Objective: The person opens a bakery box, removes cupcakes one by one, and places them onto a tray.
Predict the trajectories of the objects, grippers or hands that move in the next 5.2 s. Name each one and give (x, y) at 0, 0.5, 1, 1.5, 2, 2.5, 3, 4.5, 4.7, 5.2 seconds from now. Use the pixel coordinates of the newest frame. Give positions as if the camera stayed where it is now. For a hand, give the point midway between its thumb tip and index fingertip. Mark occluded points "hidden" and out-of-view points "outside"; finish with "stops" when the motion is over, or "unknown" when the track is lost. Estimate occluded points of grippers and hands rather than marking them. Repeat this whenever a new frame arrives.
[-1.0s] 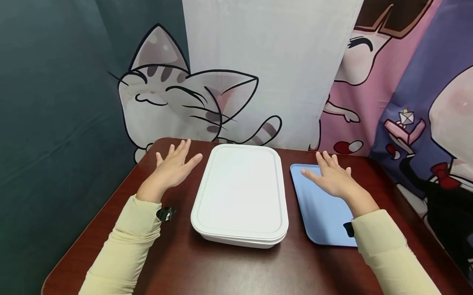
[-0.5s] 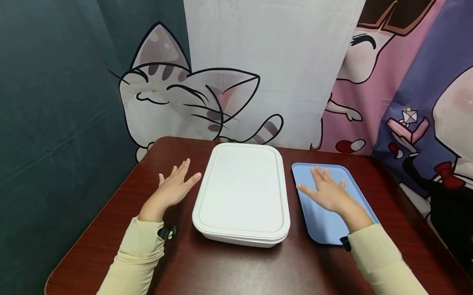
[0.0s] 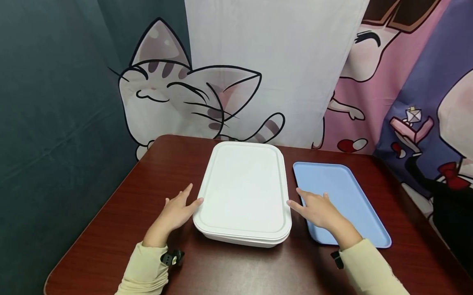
white box lid: (244, 188) (244, 188) (244, 187) (239, 185) (228, 188) (216, 187) (204, 187) (180, 189) (176, 190) (167, 191)
left hand: (195, 191) (196, 205) (198, 209) (187, 208) (175, 211) (161, 212) (148, 212) (120, 215) (116, 216) (104, 218)
right hand: (293, 196) (287, 213) (286, 218) (279, 221) (266, 221) (252, 222) (240, 221) (210, 227) (206, 228) (197, 231)

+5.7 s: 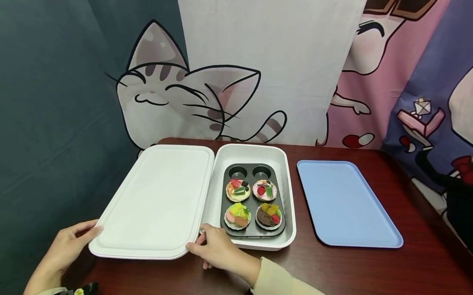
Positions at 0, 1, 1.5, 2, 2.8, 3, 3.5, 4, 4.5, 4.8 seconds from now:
white box lid: (160, 198) (153, 203) (154, 205) (154, 207) (159, 206) stops
left hand: (96, 226) (88, 229) (92, 230) (94, 230) (84, 213) (83, 210) (101, 204) (123, 200) (148, 201) (165, 203)
right hand: (187, 242) (178, 246) (176, 249) (172, 254) (170, 250) (165, 258) (175, 256) (183, 246) (188, 240) (193, 237)

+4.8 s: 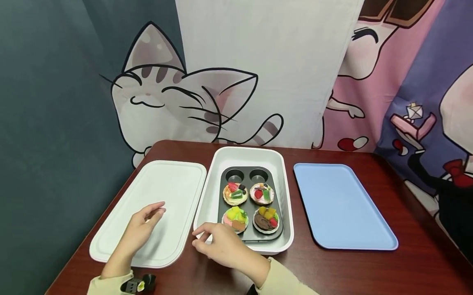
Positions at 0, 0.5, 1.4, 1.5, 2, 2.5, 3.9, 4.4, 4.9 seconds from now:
chocolate cupcake with fruit topping: (266, 220) (266, 220) (266, 220) (266, 220) (266, 220) (264, 217) (265, 202) (279, 198) (291, 194)
left hand: (162, 207) (188, 210) (197, 216) stops
right hand: (191, 242) (197, 237) (227, 213) (234, 208) (256, 197) (255, 210) (259, 207) (274, 199) (287, 193)

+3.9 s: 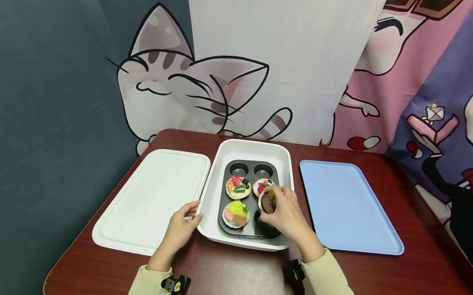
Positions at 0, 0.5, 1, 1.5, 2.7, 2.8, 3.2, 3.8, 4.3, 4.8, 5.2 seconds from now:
chocolate cupcake with fruit topping: (270, 202) (285, 199) (298, 194) (307, 196) (349, 205) (352, 205) (358, 208) (365, 212) (370, 216) (376, 219) (376, 220)
right hand: (263, 205) (278, 197) (292, 192) (303, 194) (346, 201) (348, 201) (356, 204) (363, 207) (369, 212) (375, 216) (378, 212)

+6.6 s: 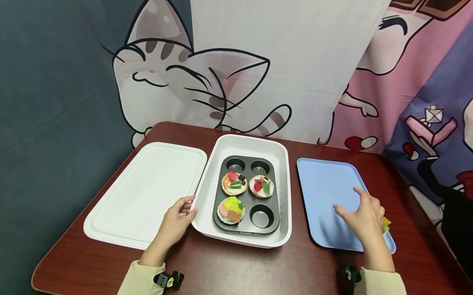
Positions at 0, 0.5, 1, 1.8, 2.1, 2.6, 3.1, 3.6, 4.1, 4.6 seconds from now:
right hand: (348, 199) (330, 198) (321, 198) (309, 198) (304, 197) (299, 197) (292, 197) (284, 196) (276, 196) (267, 197)

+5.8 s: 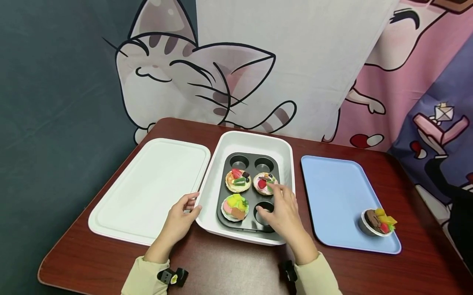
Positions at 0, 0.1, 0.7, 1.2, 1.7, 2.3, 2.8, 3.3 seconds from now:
cupcake with yellow, pink and tan topping: (235, 207) (235, 207) (235, 207) (235, 207) (234, 207) (233, 203) (255, 192) (269, 192)
right hand: (262, 196) (260, 197) (245, 202) (231, 207) (227, 207) (230, 205) (251, 193) (265, 193)

